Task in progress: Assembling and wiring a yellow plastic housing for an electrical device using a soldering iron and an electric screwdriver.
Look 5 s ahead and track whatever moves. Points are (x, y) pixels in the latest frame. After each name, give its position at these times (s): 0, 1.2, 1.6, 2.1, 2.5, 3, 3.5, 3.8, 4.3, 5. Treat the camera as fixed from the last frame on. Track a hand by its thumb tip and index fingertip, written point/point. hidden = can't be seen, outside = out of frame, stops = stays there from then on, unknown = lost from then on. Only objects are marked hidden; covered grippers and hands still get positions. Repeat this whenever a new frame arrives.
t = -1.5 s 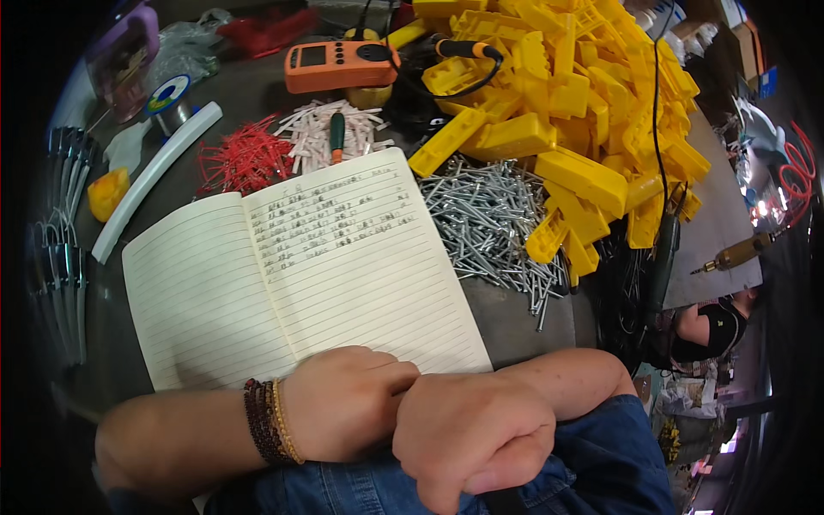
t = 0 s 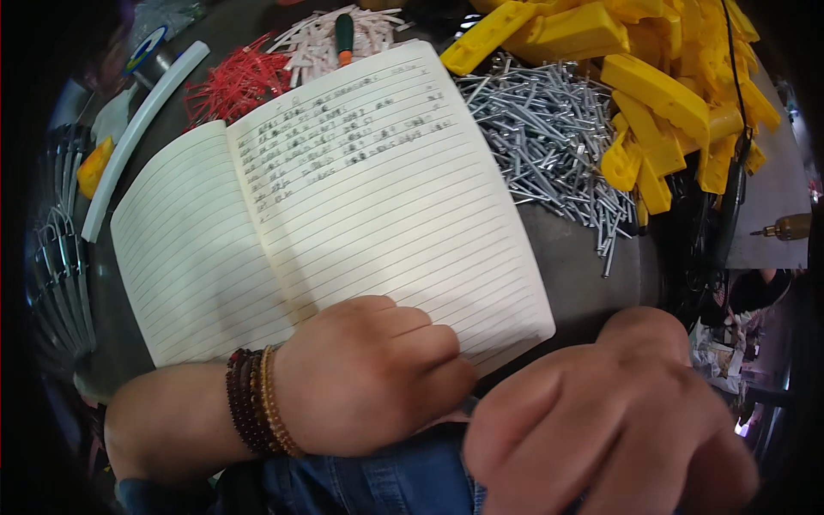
lined notebook with tan cover: (322, 219) (322, 219) (322, 219) (322, 219) (354, 159) (324, 10) hidden hidden hidden hidden
black pen: hidden (584, 359) (471, 309) (332, 242) hidden hidden hidden hidden hidden hidden
left hand: (434, 404)/(442, 378) (471, 417)/(477, 346) unknown

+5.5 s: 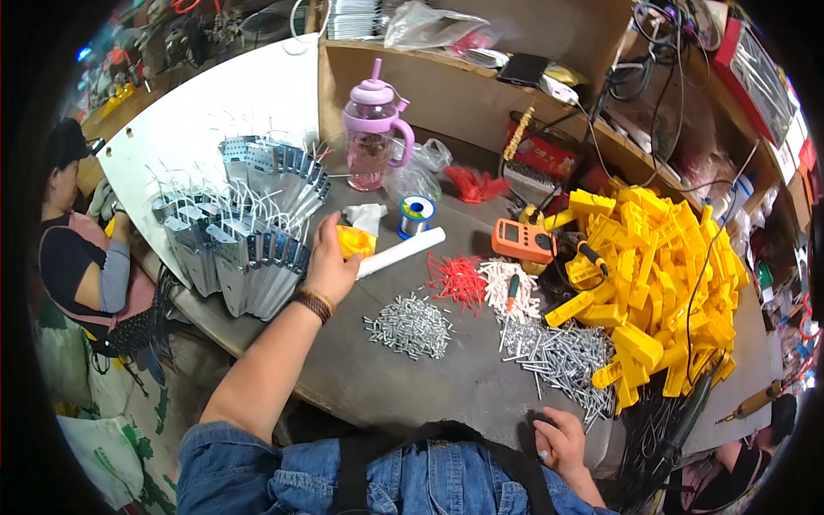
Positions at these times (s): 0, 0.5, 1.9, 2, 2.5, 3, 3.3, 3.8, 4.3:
yellow-orange piece of fruit: (354, 242) (356, 242) (531, 500) (534, 498) (477, 364) (329, 210) (316, 210) (354, 243) (354, 243)
left hand: (362, 260)/(339, 215) (367, 262)/(333, 212) outside/(560, 503) outside/(560, 501) (452, 384)/(484, 339) (340, 214)/(308, 183) (333, 217)/(303, 188) (227, 264)/(203, 230) (237, 268)/(211, 247)
right hand: (538, 435)/(537, 426) (551, 427)/(553, 419) (557, 422)/(557, 415) (557, 422)/(557, 414) (560, 427)/(560, 419) (566, 486)/(571, 481) (514, 486)/(522, 479) (540, 499)/(540, 487) (559, 382)/(559, 375)

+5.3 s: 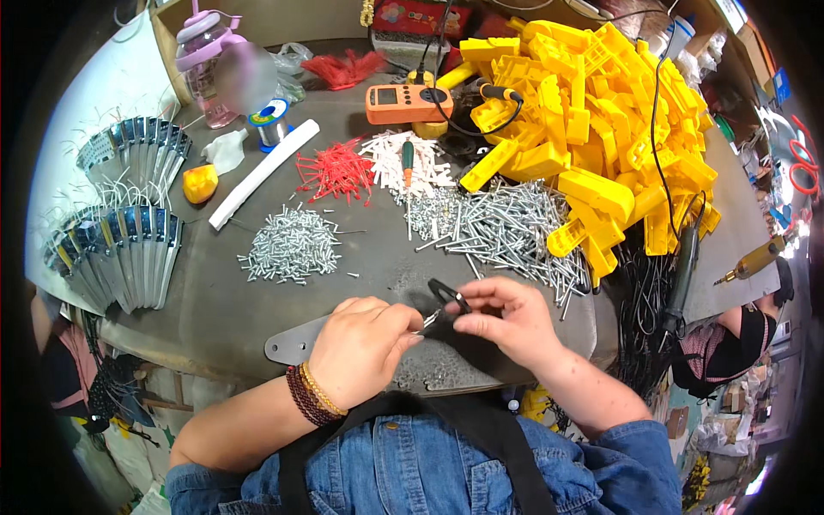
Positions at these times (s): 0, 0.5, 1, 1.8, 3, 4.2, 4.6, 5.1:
metal heating plate with white wires: (315, 342) (325, 343) (335, 350) (337, 353) (345, 363) stops
black gasket: (448, 296) (424, 348) (387, 356) (383, 356) (392, 351) hidden hidden hidden
yellow T-shaped plastic housing: hidden hidden hidden (645, 230) (400, 232) (427, 326) (410, 344) (370, 300)
long silver screws: hidden hidden hidden hidden hidden (463, 372) (434, 417) (403, 298)
left hand: (410, 342)/(406, 331) (414, 356)/(415, 298) (394, 377)/(402, 333) (393, 385)/(400, 325) (343, 234)/(343, 216) (385, 334)/(357, 297) (335, 312)/(352, 282) (315, 318)/(311, 279)
right hand: (459, 323)/(456, 292) (439, 362)/(439, 344) (453, 345)/(447, 335) (665, 237)/(654, 209) (503, 272)/(507, 265) (499, 364)/(488, 362) (484, 396)/(466, 410) (475, 322)/(423, 318)

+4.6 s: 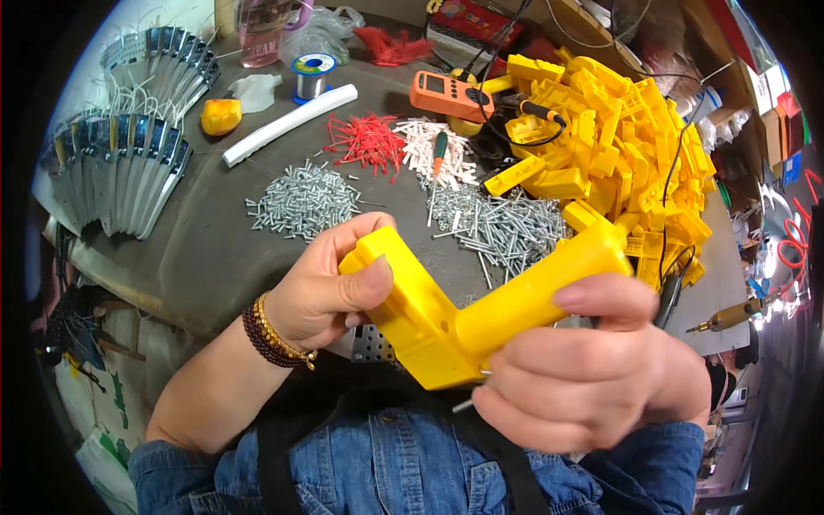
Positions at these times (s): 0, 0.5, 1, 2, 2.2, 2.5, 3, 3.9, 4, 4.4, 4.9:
metal heating plate with white wires: (358, 344) (358, 344) (360, 336) (364, 325) (353, 327) (369, 327) (341, 313) (331, 317) (337, 316) (331, 322) (328, 321)
yellow T-shaped plastic housing: (457, 322) (434, 267) (423, 266) (501, 305) (467, 322) (451, 317) (448, 322) (448, 328) (454, 332) stops
long silver screws: (466, 402) (471, 272) hidden hidden hidden hidden hidden hidden hidden hidden hidden
dark green electric screwdriver: (669, 299) (669, 299) (669, 299) (669, 299) (669, 299) (669, 299) (669, 299) (648, 372) (619, 372) (593, 356) (590, 356)
left hand: (391, 273)/(391, 250) (370, 274)/(357, 234) (364, 280)/(351, 237) (396, 366)/(411, 301) (406, 369)/(413, 302) (412, 370)/(416, 303) (432, 360)/(452, 309) (438, 367)/(444, 317) (448, 372)/(453, 318) stops
right hand: (520, 384)/(502, 396) (533, 308)/(500, 294) (459, 339)/(457, 319) (534, 349)/(530, 315) (498, 364)/(496, 330) (477, 362)/(475, 325) (481, 355)/(484, 328) (638, 402)/(643, 365) (633, 387)/(630, 355) (610, 373)/(609, 336) (605, 376)/(606, 340)

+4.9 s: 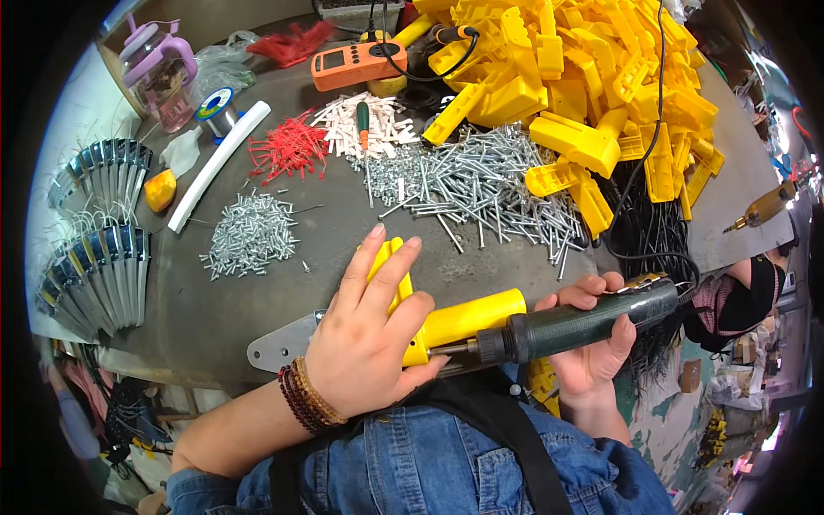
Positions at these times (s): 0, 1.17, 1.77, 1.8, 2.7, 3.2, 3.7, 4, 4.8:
metal heating plate with white wires: (299, 344) (313, 347) (313, 347) (328, 345) (312, 338) (307, 343) (304, 344) (299, 349) (319, 349)
yellow T-shaped plastic housing: (422, 319) (409, 315) (409, 315) (405, 314) (411, 313) (412, 318) (414, 325) (392, 327) (405, 319)
dark green electric screwdriver: (582, 321) (575, 328) (568, 329) (565, 328) (554, 331) (558, 338) (571, 374) (634, 322) (663, 299)
left hand: (431, 358)/(422, 309) (344, 192)/(342, 176) (326, 319)/(322, 311) (329, 342)/(325, 334) (349, 367)/(343, 353) (360, 371)/(349, 366) (360, 375)/(348, 370) (355, 328)/(338, 305) (365, 335)/(350, 312)
right hand: (624, 327)/(618, 276) (614, 354)/(611, 271) (611, 358)/(613, 276) (612, 358)/(613, 275) (615, 353)/(620, 286) (615, 364)/(623, 295) (589, 427)/(632, 378) (702, 365)/(690, 292) (713, 325)/(716, 275)

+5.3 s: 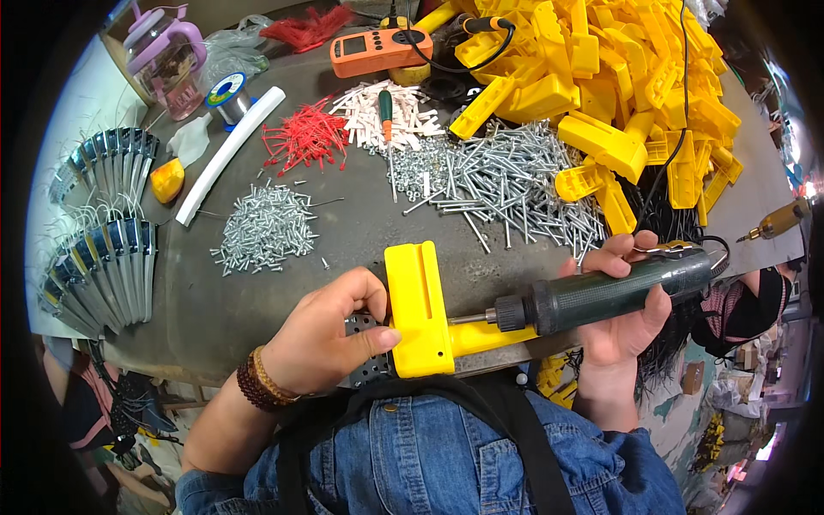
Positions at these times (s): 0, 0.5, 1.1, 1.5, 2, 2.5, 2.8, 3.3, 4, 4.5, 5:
metal heating plate with white wires: (345, 350) (325, 359) (325, 359) (314, 358) (309, 360) (302, 355) (256, 357) (227, 340) (227, 340) (303, 317) (314, 304)
black gasket: hidden (391, 344) (391, 344) (399, 341) (402, 340) (410, 337) (398, 313) (387, 263) (391, 276) (394, 286) hidden
yellow T-shaped plastic housing: (430, 322) (431, 319) (431, 319) (435, 317) (432, 319) (433, 316) (417, 293) (391, 268) (391, 268) (412, 269) (417, 272)
dark green electric screwdriver: (605, 292) (606, 297) (593, 299) (591, 298) (593, 295) (593, 289) (656, 304) (728, 193) (715, 239) stops
long white paper roll: (228, 152) (228, 152) (228, 152) (228, 152) (228, 152) (228, 152) (228, 152) (230, 148) (400, 306) (314, 102) (314, 102)
yellow T-shaped plastic housing: hidden hidden hidden hidden hidden hidden hidden hidden (645, 280) (645, 280) (613, 313)
left hand: (392, 339)/(377, 314) (377, 183)/(379, 178) (345, 315)/(343, 306) (369, 337)/(361, 328) (373, 337)/(365, 323) (373, 335)/(371, 327) (356, 339)/(354, 333) (204, 197)/(191, 176) (363, 320)/(368, 267) (366, 307)/(349, 218) (355, 319)/(356, 247)
right hand: (660, 299)/(651, 239) (656, 308)/(647, 233) (656, 302)/(647, 236) (657, 302)/(652, 244) (655, 303)/(648, 241) (650, 304)/(647, 237) (714, 327)/(707, 276) (716, 202)/(730, 198) (412, 341)/(397, 332) (455, 358)/(449, 351) (587, 328)/(607, 286)

